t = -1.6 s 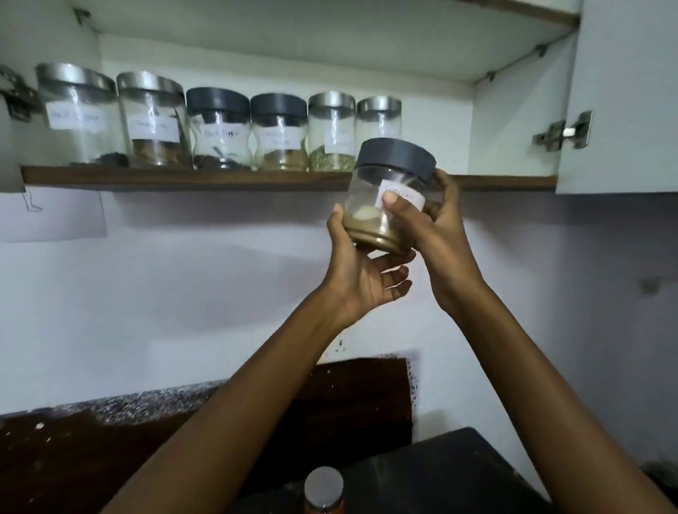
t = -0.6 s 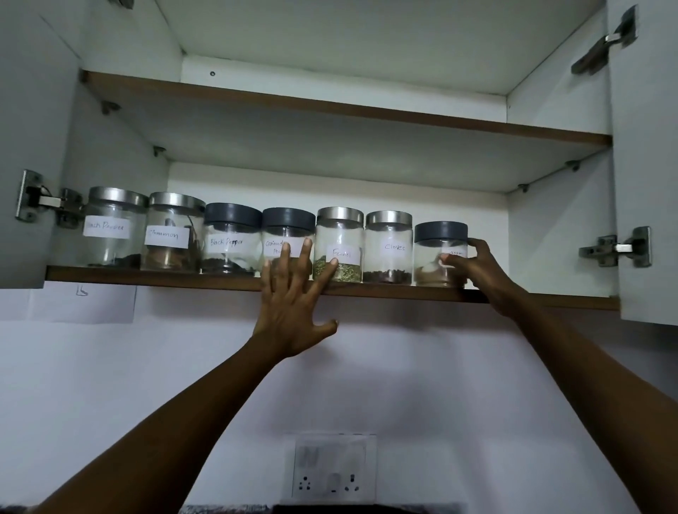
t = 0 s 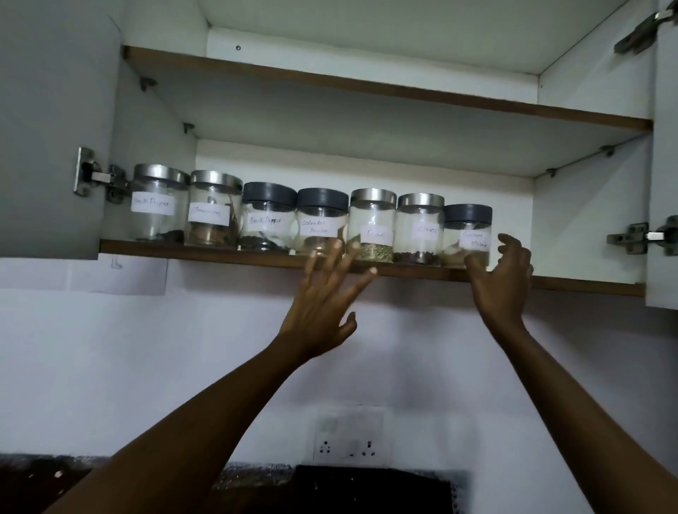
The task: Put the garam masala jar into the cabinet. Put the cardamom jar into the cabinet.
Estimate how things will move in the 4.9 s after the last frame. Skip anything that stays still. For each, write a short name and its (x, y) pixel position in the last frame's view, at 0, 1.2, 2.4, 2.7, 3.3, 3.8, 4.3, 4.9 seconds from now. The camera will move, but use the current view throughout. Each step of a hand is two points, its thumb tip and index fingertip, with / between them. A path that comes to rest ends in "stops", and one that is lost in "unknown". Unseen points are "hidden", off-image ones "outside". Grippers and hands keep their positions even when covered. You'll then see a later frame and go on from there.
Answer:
steel-lidded jar labeled cinnamon: hidden outside outside outside outside outside outside (337, 393)
left hand: (355, 313)/(368, 266) outside outside outside outside outside outside (332, 464)/(284, 386)
right hand: (467, 254)/(495, 238) outside outside outside outside outside outside (340, 368)/(360, 354)

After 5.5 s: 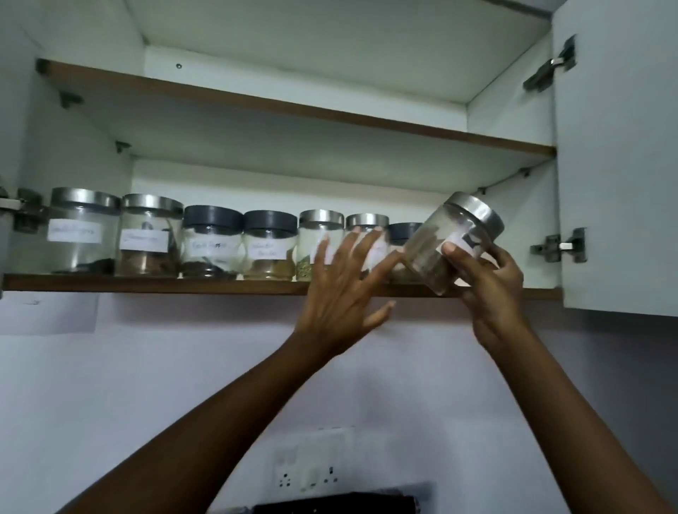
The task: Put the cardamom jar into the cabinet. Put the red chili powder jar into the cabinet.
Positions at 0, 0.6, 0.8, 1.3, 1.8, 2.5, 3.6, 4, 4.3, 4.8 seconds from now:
steel-lidded jar labeled cinnamon: (453, 243) (464, 253) (451, 252) stops
left hand: (391, 299)/(392, 244) (352, 315)/(347, 263) (352, 317)/(346, 266) (351, 327)/(351, 276) outside outside outside outside outside outside
right hand: (443, 249)/(466, 238) (460, 259)/(472, 246) (447, 258)/(458, 248) (441, 295)/(468, 278) outside outside outside outside outside/(430, 501) outside/(441, 491)

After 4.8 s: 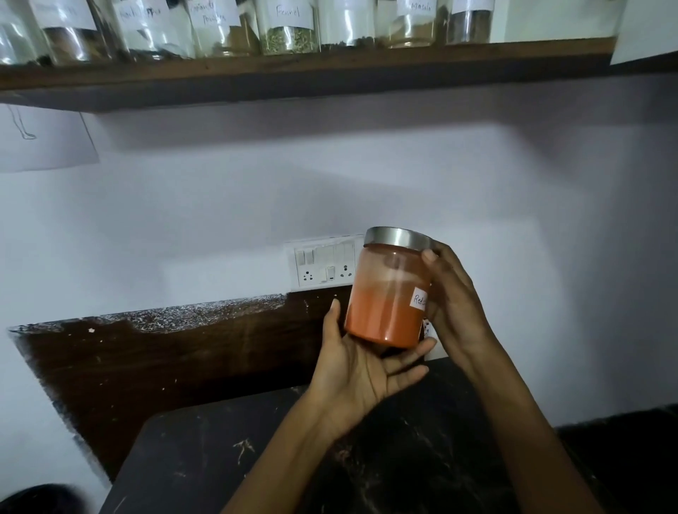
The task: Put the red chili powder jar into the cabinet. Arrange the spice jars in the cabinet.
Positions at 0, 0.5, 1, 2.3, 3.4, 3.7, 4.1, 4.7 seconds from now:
red chili powder jar: (390, 287) (394, 278) (404, 254) outside outside outside outside outside
left hand: (343, 297)/(401, 306) (352, 288)/(417, 304) (369, 269)/(440, 290) (350, 93)/(333, 12) (354, 103)/(341, 11) (354, 106)/(341, 13) (354, 104)/(340, 8) (188, 95)/(189, 35)
right hand: (423, 253)/(408, 243) (425, 240)/(419, 227) (437, 223)/(439, 193) outside (503, 19)/(539, 1) (501, 22)/outside (455, 29)/outside (277, 62)/(264, 17)

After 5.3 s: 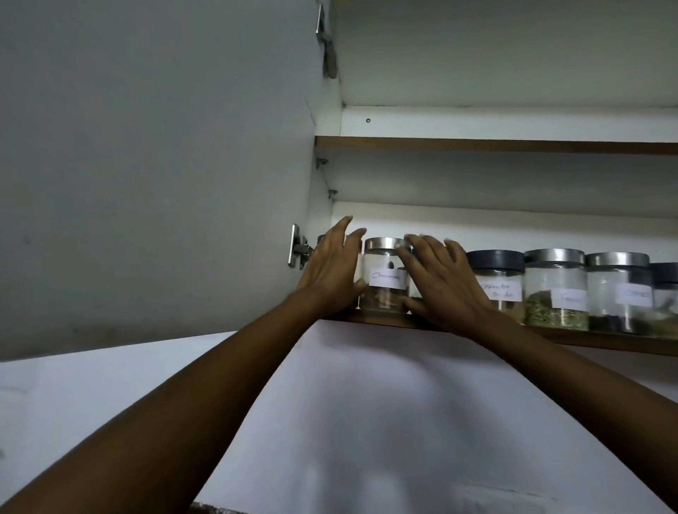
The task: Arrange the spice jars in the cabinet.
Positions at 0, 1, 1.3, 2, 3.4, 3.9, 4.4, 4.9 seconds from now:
black pepper jar with steel lid: hidden (341, 276) (342, 279) (342, 287) (370, 278) stops
steel-lidded jar of cinnamon bark: (386, 276) (384, 278) (381, 281) (372, 285) (383, 286) stops
left hand: (363, 277)/(360, 223) (337, 243)/(338, 240) (345, 250)/(343, 241) (339, 268)/(343, 257) (374, 254)/(371, 233) (408, 212)/(401, 208) (442, 229)/(454, 213) (437, 258)/(438, 254)
right hand: (404, 303)/(406, 253) (389, 249)/(394, 246) (385, 256)/(389, 254) (374, 263)/(372, 257) (373, 220)/(374, 211) (467, 196)/(471, 206) (505, 243)/(504, 239) (501, 282)/(501, 265)

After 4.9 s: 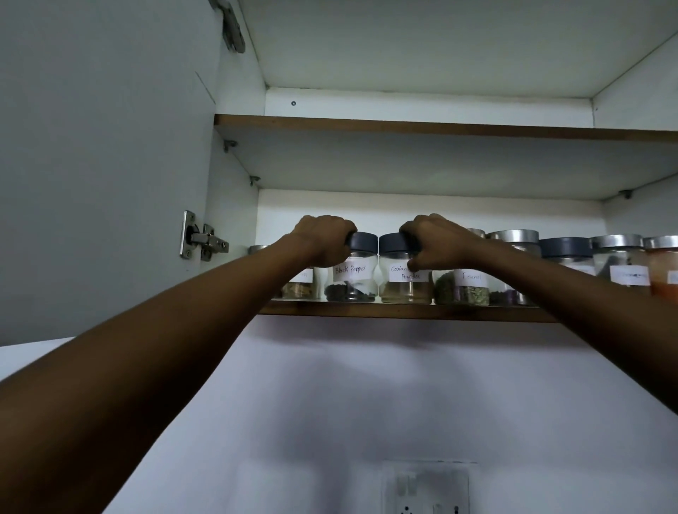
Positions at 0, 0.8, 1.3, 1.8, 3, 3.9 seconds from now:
black pepper jar with dark lid: (352, 268) (340, 272) (336, 275) (337, 277) (339, 269) (339, 269)
coriander powder jar with dark lid: (406, 269) (388, 272) (380, 275) stops
left hand: (348, 242)/(351, 239) (336, 245)/(339, 246) (332, 254)/(334, 255) (330, 260)/(337, 247) (375, 277)/(369, 284) (393, 269)/(389, 244)
right hand: (410, 264)/(411, 246) (391, 255)/(392, 253) (373, 254)/(379, 249) (370, 254)/(374, 256) (383, 251)/(382, 241) (487, 215)/(482, 217)

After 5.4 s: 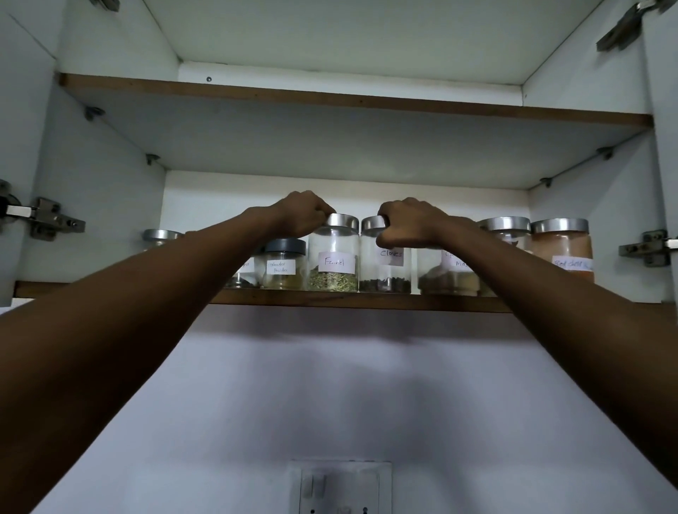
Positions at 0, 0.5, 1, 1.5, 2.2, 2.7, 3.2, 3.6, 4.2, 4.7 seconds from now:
steel-lidded jar labeled cinnamon: (507, 237) (507, 237) (507, 237) (507, 237) (507, 237) (507, 237) (507, 237) (507, 237) (507, 237) (507, 259)
cloves jar with steel lid: (386, 255) (372, 261) (363, 266) stops
left hand: (316, 213)/(330, 224) (317, 224)/(319, 237) (308, 237)/(321, 227) (306, 254)/(321, 225) (315, 258)/(321, 225) (353, 262)/(353, 251) (357, 262)/(356, 212) (356, 261)/(352, 249) (419, 225)/(418, 198) (472, 221)/(455, 226)
right hand: (381, 243)/(391, 235) (364, 234)/(371, 223) (356, 250)/(360, 231) (359, 252)/(355, 240) (367, 262)/(355, 231) (358, 241)/(361, 239) (399, 204)/(391, 205) (477, 197)/(486, 207) (498, 216)/(496, 223) (508, 224)/(499, 227)

